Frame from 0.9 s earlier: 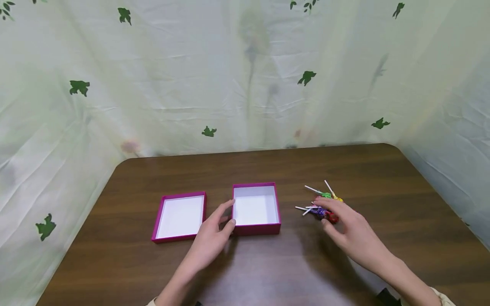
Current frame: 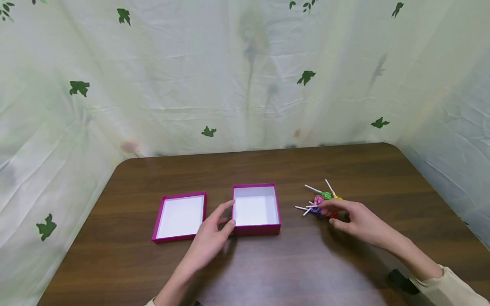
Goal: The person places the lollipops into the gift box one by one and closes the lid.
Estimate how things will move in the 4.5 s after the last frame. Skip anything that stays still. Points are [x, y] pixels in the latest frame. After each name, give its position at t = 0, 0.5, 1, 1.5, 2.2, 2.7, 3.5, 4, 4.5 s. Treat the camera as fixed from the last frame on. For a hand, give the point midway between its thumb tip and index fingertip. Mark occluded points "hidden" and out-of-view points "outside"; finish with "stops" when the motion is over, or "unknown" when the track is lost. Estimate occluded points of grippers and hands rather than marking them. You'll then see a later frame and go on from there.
red lollipop: [332, 216] [329, 221] [322, 221] [318, 217] [310, 215] [296, 210] [266, 201] [252, 202] [244, 202]
right hand: [318, 214] [315, 220] [312, 222] [307, 219] [297, 217] [285, 212] [256, 203] [241, 205] [234, 204]

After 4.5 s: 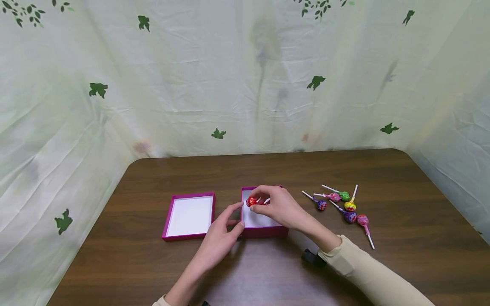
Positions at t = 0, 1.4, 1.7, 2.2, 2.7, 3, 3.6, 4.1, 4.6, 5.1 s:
purple lollipop: [320, 205] [320, 205] [320, 205] [320, 205] [320, 205] [320, 205] [320, 205] [319, 204] [310, 208] [310, 208]
right hand: [243, 205] [242, 206] [241, 206] [243, 201] [254, 202] [278, 201] [301, 204] [300, 205] [303, 210] [302, 210]

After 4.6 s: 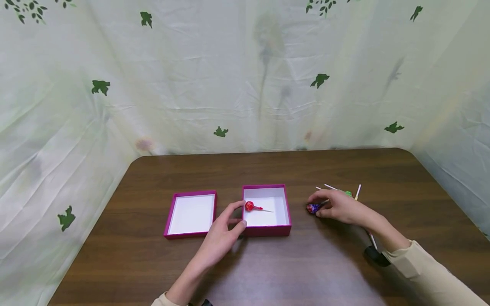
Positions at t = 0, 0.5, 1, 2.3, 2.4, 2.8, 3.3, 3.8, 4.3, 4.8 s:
purple lollipop: [313, 207] [313, 208] [311, 204] [262, 202] [258, 202] [251, 207] stops
right hand: [306, 209] [304, 210] [302, 206] [253, 205] [250, 206] [244, 211] [243, 209] [246, 206] [245, 206] [250, 197]

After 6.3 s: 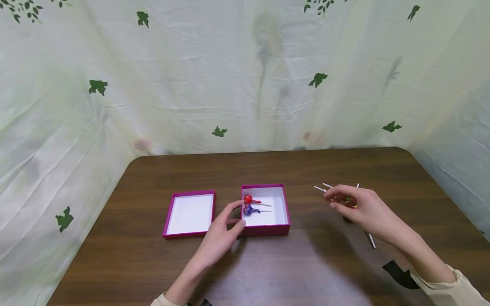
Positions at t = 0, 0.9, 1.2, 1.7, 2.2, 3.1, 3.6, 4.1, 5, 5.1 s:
purple lollipop: [348, 218] [341, 221] [340, 221] [330, 218] [328, 215] [320, 207] [302, 204] [283, 202] [257, 204] [256, 205]
right hand: [320, 203] [325, 215] [324, 213] [322, 219] [317, 217] [311, 209] [295, 207] [276, 205] [249, 206] [248, 207]

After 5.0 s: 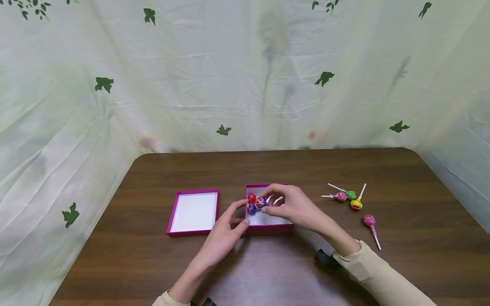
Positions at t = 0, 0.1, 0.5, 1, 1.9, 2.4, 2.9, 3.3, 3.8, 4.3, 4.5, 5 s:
purple lollipop: [262, 203] [260, 204] [259, 206] [256, 210] [253, 216] stops
right hand: [253, 206] [253, 206] [251, 208] [252, 212] [250, 213] [249, 214] [250, 210] [269, 204] [302, 210] [338, 215] [348, 217] [358, 221]

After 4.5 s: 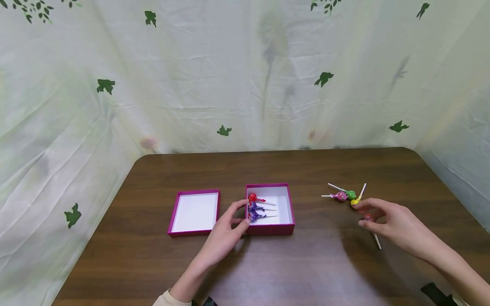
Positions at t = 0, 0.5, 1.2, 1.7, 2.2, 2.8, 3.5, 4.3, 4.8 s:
pink lollipop: [369, 218] [371, 222] [364, 221] [351, 221] [334, 219] [310, 214] [269, 211] [253, 221] [253, 223]
right hand: [348, 216] [359, 221] [354, 225] [341, 225] [325, 223] [302, 218] [263, 213] [253, 220] [253, 222]

